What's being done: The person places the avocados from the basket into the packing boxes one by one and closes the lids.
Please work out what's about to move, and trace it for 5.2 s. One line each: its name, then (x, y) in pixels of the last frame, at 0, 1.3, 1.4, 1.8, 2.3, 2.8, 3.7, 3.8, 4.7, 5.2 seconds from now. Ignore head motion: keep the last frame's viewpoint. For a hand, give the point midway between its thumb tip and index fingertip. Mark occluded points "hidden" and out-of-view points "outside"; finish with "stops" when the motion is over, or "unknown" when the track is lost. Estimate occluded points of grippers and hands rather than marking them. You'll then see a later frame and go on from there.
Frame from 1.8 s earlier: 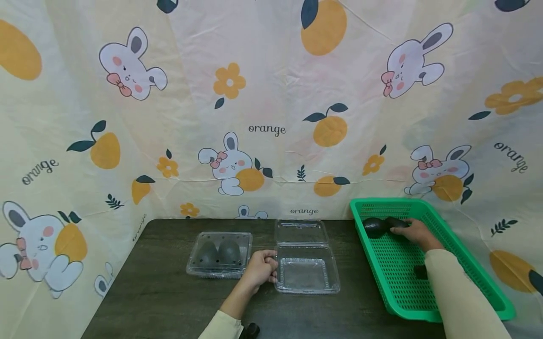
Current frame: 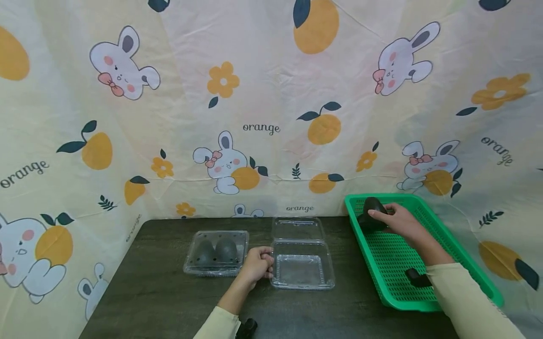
dark green avocado: (375, 213) (305, 244) (302, 247) (293, 255) (288, 264) stops
right hand: (376, 211) (304, 242) (301, 244) (291, 254) (285, 264) (284, 264) (300, 240) (303, 234) (356, 203) (376, 209)

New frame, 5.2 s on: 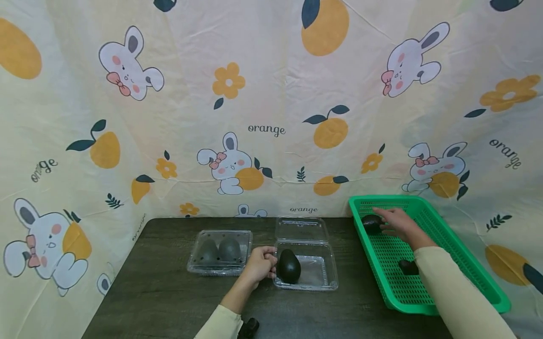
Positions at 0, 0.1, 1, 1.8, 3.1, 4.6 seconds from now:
dark green avocado: (372, 224) (372, 224) (374, 225) (375, 226) (374, 214) (321, 246)
right hand: (380, 210) (384, 212) (374, 218) (372, 220) (377, 207) (318, 242)

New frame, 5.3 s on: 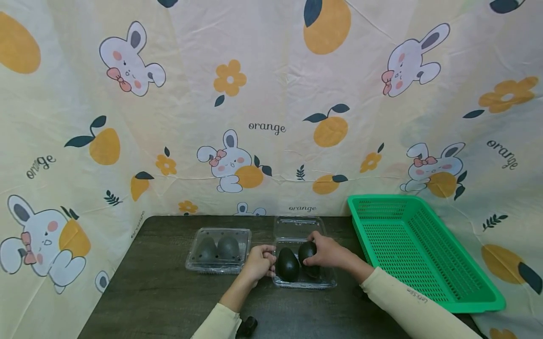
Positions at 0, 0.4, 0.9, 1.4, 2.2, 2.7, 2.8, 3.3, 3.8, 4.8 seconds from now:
right hand: (306, 254) (306, 258) (306, 257) (312, 235) (322, 223) (324, 229) (323, 230) (325, 223) (326, 219) (323, 214)

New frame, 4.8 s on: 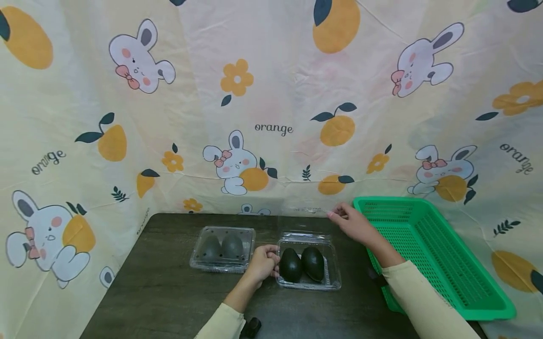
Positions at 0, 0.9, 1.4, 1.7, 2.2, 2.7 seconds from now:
clear plastic clamshell box: (308, 253) (309, 261) stops
left hand: (279, 255) (272, 243) (276, 261) (278, 268) stops
right hand: (329, 215) (338, 240) (337, 251) (337, 259) (335, 270) (334, 274)

